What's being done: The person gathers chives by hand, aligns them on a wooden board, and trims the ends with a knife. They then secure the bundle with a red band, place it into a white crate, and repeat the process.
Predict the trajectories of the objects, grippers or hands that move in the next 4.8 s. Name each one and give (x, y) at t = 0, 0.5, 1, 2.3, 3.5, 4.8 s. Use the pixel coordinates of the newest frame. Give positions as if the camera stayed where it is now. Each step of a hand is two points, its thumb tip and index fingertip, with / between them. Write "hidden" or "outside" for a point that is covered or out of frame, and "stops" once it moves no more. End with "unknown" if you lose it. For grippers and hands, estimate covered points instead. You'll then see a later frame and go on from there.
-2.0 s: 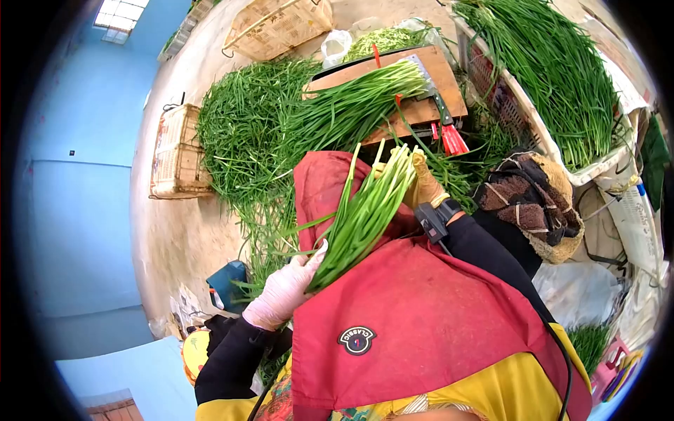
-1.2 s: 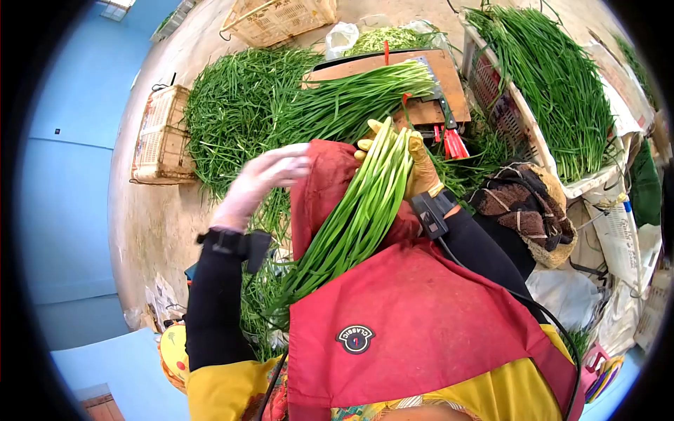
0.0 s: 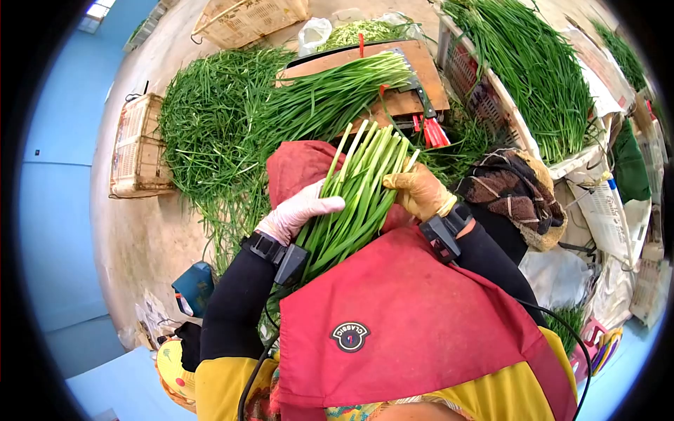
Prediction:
left hand: (344, 199)/(360, 178) (355, 213)/(365, 189) (358, 215)/(361, 189) (356, 218)/(357, 183) (355, 207)/(361, 191) (348, 207)/(351, 190)
right hand: (386, 177)/(374, 152) (411, 161)/(416, 113) (398, 161)/(396, 127) (477, 148)/(474, 145) (377, 175)/(363, 129) (424, 156)/(418, 151)

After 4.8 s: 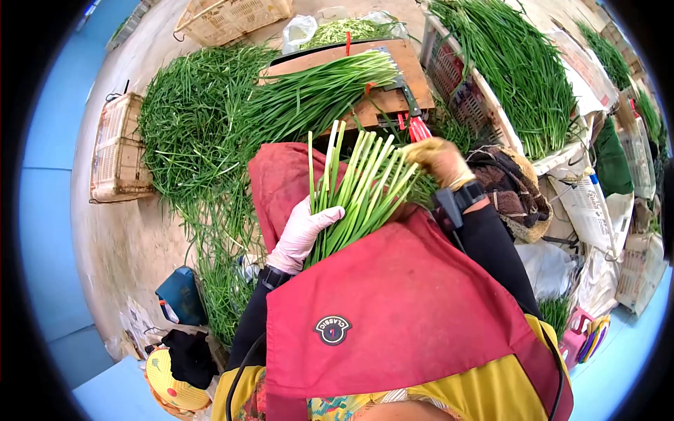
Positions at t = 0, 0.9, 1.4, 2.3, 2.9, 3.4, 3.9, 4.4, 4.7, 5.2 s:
bunch of green chives: (354, 197) (352, 196) (350, 192) (367, 197) (371, 199) (367, 201) (364, 203) (366, 204) (366, 204) (363, 211)
left hand: (340, 206)/(341, 189) (338, 206)/(338, 190) (336, 202)/(339, 188) (363, 191)/(360, 178) (365, 199)/(365, 185) (373, 167)/(379, 162) (349, 174)/(357, 175) (359, 178)/(358, 165) (360, 165)/(352, 163) (354, 167)/(344, 159)
right hand: (412, 154)/(407, 149) (466, 97)/(469, 105) (386, 189)/(363, 172) (380, 158)/(367, 142) (392, 150)/(376, 133) (376, 160)/(363, 142) (387, 162)/(364, 147) (383, 157)/(369, 141) (374, 164)/(363, 145) (385, 167)/(371, 150)

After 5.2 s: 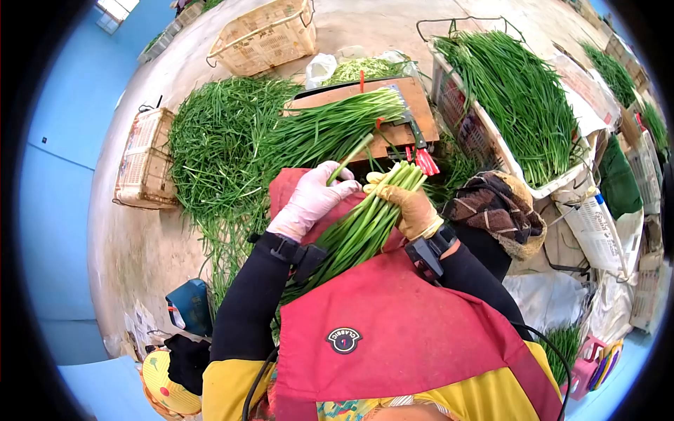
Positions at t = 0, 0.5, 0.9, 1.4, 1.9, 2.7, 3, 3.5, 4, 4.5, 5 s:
bunch of green chives: (363, 223) (365, 224) (368, 219) (406, 198) (474, 147) (459, 159) (441, 170) (402, 194) (433, 173) (451, 130) (420, 106)
left hand: (357, 185)/(350, 180) (352, 193)/(347, 190) (365, 187)/(366, 192) (359, 236)/(359, 227) (287, 193)/(289, 186) (368, 163)/(368, 166) (332, 126)/(354, 145) (264, 113)/(299, 133) (171, 284)/(170, 282) (256, 192)/(240, 166) (414, 121)/(412, 78)
right hand: (382, 185)/(372, 172) (381, 184)/(374, 171) (382, 179)/(373, 165) (476, 129)/(467, 110) (584, 118)/(578, 96) (523, 119)/(526, 95) (472, 139)/(474, 115) (403, 173)/(402, 157) (491, 116)/(488, 92) (544, 97)/(540, 84) (460, 70)/(457, 49)

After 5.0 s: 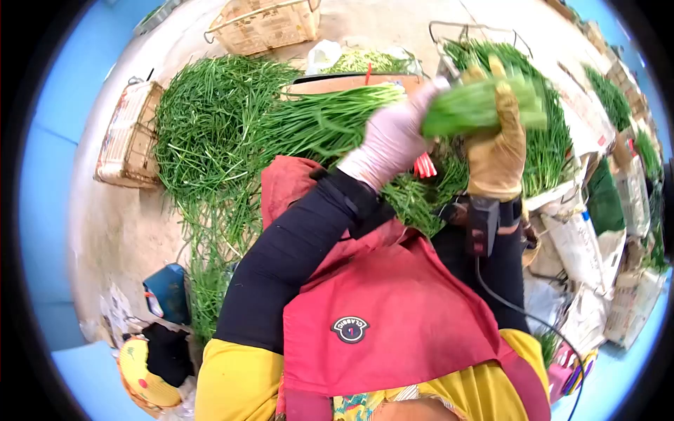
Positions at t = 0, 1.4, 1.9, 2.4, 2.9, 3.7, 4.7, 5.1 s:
bunch of green chives: (448, 113) (243, 95) (353, 94) (351, 92) (344, 99) hidden (324, 106) (311, 112)
left hand: (434, 126)/(443, 83) (221, 46)/(216, 36) (361, 105)/(366, 72) (369, 110)/(363, 68) (366, 112)/(358, 72) unknown
right hand: (501, 88)/(493, 64) (416, 147)/(406, 139) (398, 124)/(391, 118) (403, 74)/(406, 67) (391, 120)/(386, 104) (386, 133)/(386, 132) (357, 95)/(353, 92) (360, 73)/(362, 71)

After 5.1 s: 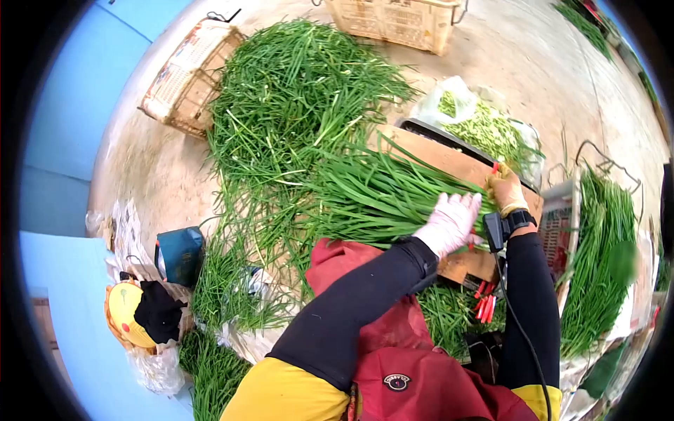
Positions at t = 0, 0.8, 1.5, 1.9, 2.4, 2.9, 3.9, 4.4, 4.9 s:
bunch of green chives: (411, 202) (414, 204) (439, 209) (438, 210) (439, 211) (431, 209) stops
red band: (495, 168) (478, 202) (473, 224) (473, 218) (472, 232) (475, 221) (476, 220) (476, 219) (486, 221)
left hand: (477, 240)/(477, 192) (475, 239)/(472, 200) (481, 238)/(487, 201) (476, 239)/(483, 195) (471, 238)/(483, 197) (476, 241)/(478, 213) (468, 229)/(476, 197) (472, 239)/(473, 209) (481, 233)/(493, 190)
right hand: (489, 170)/(491, 162) (481, 201)/(482, 198) (476, 247)/(482, 238) (473, 245)/(479, 234) (478, 249)/(476, 244) (477, 221)/(480, 213) (480, 225)/(481, 221) (476, 234)/(482, 203) (483, 222)/(485, 222)

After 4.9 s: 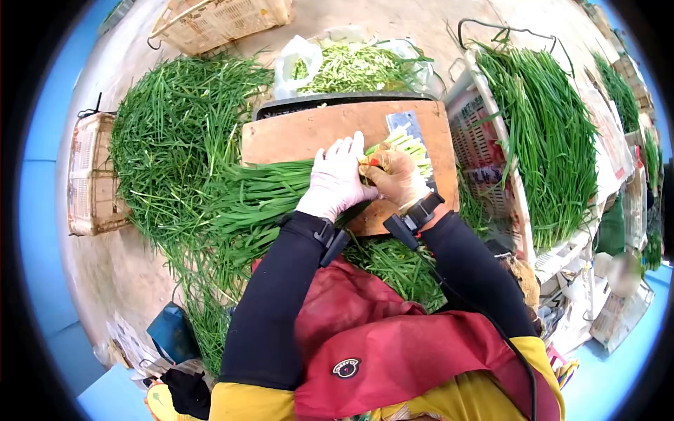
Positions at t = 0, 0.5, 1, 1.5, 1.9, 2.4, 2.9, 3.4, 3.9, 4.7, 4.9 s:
bunch of green chives: (311, 187) (312, 186) (297, 192) (294, 186) (289, 187) (294, 188) (288, 189) (287, 190) (291, 191) (311, 186) (310, 183)
red band: (373, 163) (365, 168) (374, 171) (366, 161) (367, 166) (367, 163) (368, 160) (369, 177) (365, 171) (373, 175) (368, 174)
left hand: (376, 177)/(361, 128) (369, 177)/(362, 136) (365, 167)/(365, 168) (357, 147)/(352, 149) (362, 151)/(359, 148) (370, 154)/(370, 148) (358, 177)/(369, 169) (362, 182)/(366, 173) (354, 152)/(353, 153) (358, 178)/(368, 173) (358, 161)/(359, 158)
right hand: (363, 168)/(367, 167) (372, 174)/(371, 167) (374, 176)/(374, 174) (367, 173)/(366, 169) (367, 179)/(366, 175) (358, 176)/(356, 171) (371, 192)/(366, 183) (367, 154)/(366, 146) (372, 163)/(370, 160) (382, 159)/(384, 151) (378, 173)/(379, 170)

